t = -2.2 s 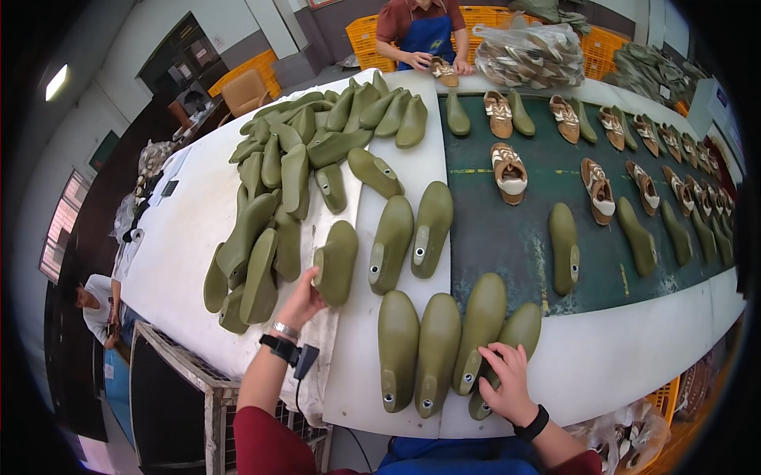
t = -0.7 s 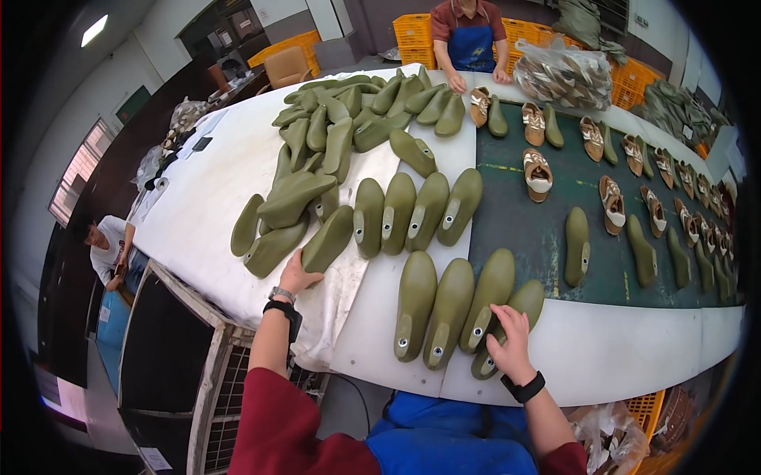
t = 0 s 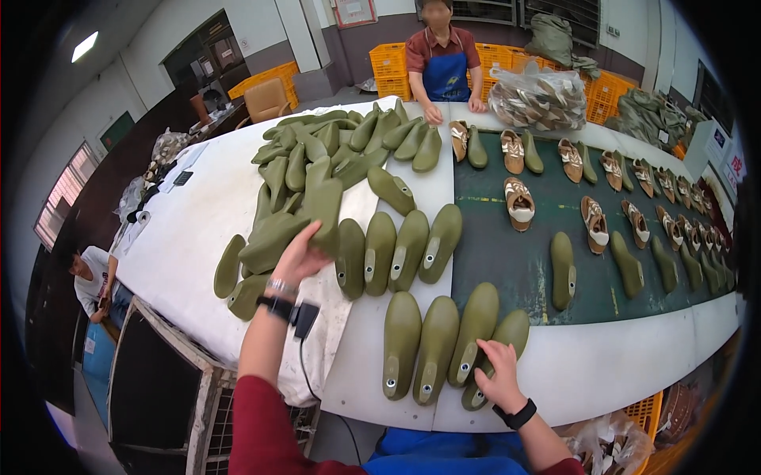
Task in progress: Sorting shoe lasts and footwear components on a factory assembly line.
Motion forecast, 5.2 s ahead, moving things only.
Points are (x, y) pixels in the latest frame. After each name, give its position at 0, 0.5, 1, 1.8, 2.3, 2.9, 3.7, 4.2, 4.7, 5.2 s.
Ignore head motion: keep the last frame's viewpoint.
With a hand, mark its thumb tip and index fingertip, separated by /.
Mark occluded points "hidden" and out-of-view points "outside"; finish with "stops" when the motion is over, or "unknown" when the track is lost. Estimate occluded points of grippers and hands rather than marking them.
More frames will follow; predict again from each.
green shoe last: (323, 214) (376, 160) stops
green shoe last: (270, 241) (288, 225) (294, 229) (360, 182) (368, 190) (356, 192) (330, 332) (357, 340) stops
green shoe last: (247, 297) (247, 297) (247, 297) (247, 297) (247, 297) (247, 297) (247, 297) (262, 276) (319, 316) (319, 316)
left hand: (315, 222)/(325, 222) (287, 248)/(276, 224) (287, 262)/(270, 237) (348, 206)/(354, 207) (338, 209)/(339, 198) (382, 209)/(398, 193) (327, 364)/(328, 353) (259, 289)/(245, 272) (296, 300)/(290, 280) (274, 269)/(275, 272)

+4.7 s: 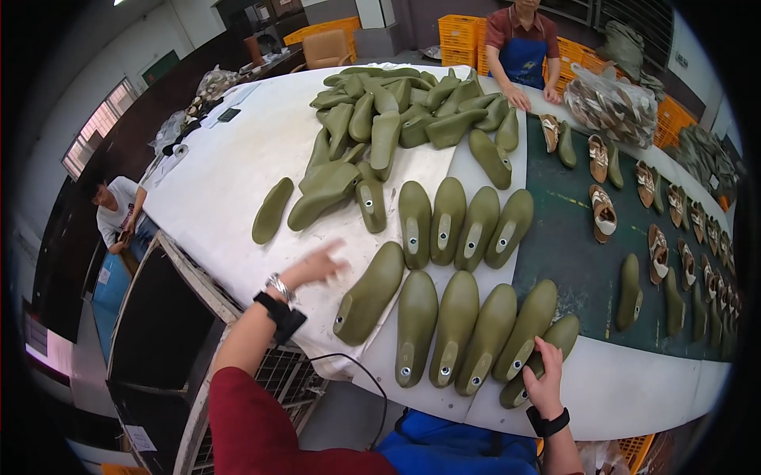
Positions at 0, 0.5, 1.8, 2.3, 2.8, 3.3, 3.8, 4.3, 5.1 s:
green shoe last: (370, 292) (370, 292) (368, 298) (378, 313) stops
green shoe last: (323, 196) (328, 205) (328, 176) stops
green shoe last: (548, 353) (548, 353) (545, 355) (573, 274) (605, 289) stops
brown and white shoe upper: hidden hidden hidden hidden hidden hidden hidden (655, 461) (561, 434)
left hand: (342, 268)/(337, 244) (320, 228)/(319, 232) (353, 314)/(355, 293) (362, 329)/(363, 311) (347, 310)/(349, 291) (355, 302)/(355, 286) (345, 294)/(346, 276) (485, 385)/(500, 360) (529, 378)/(533, 363)
right hand: (527, 371)/(537, 342) (523, 373)/(533, 343) (515, 381)/(531, 355) (565, 283)/(565, 266) (630, 397)/(631, 385) outside (560, 469)/(561, 472) unknown

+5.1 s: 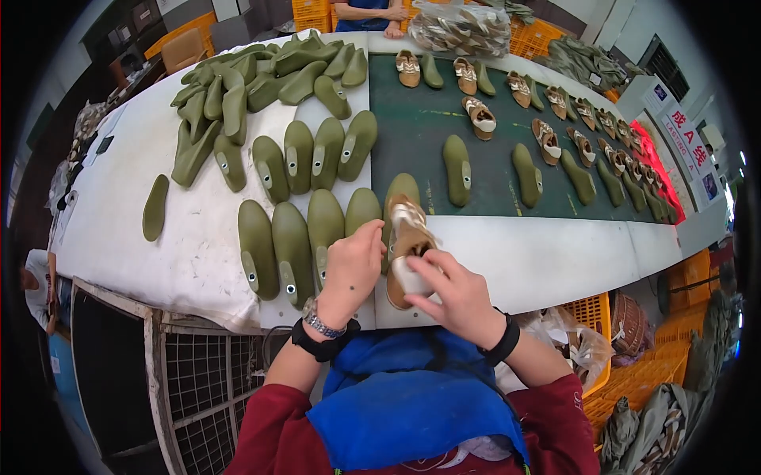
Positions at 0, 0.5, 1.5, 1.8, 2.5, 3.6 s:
green shoe last: (402, 194) (402, 194) (402, 194) (402, 194) (402, 194) (405, 162)
brown and white shoe upper: (408, 249) (489, 262) (453, 93) (412, 119) (441, 107) (500, 114)
left hand: (383, 234)/(383, 222) (320, 258)/(315, 245) (291, 266)/(285, 254) (289, 274)/(284, 259) (290, 269)/(286, 256) (301, 262)/(295, 252)
right hand: (416, 297)/(415, 262) (462, 295)/(473, 270) (463, 116)/(488, 96) (418, 163)/(430, 138) (438, 153)/(435, 138) (416, 199)/(411, 181)

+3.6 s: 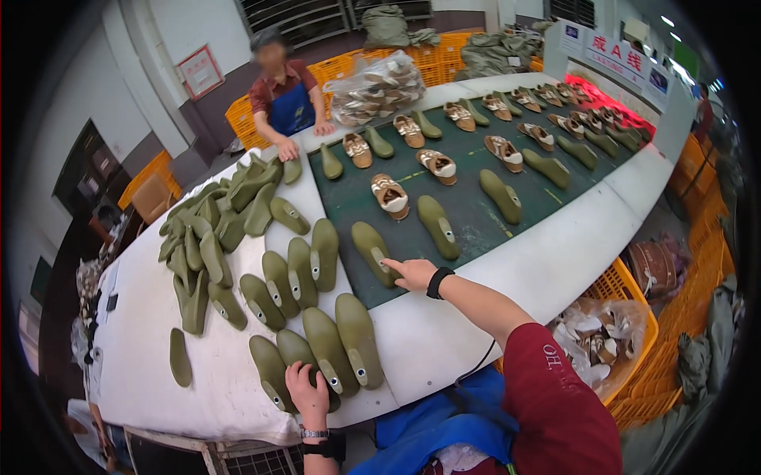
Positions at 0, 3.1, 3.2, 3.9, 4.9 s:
green shoe last: (375, 253) (421, 235) stops
brown and white shoe upper: hidden hidden hidden (598, 276) (474, 330)

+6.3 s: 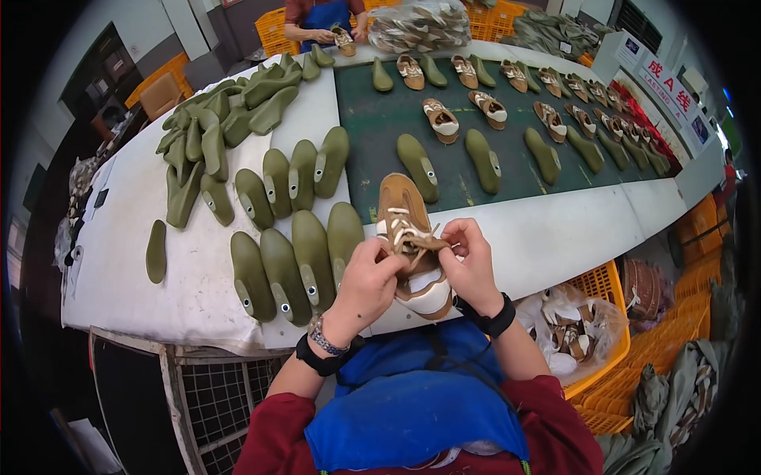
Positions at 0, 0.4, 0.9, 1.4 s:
brown and white shoe upper: (411, 243) (373, 216) (377, 128) (385, 112)
left hand: (391, 271)/(407, 263) (374, 255)/(371, 222) (293, 303)/(275, 281) (294, 293)/(284, 271)
right hand: (443, 249)/(445, 232) (402, 283)/(401, 262) (380, 151)/(381, 139) (520, 218)/(515, 209)

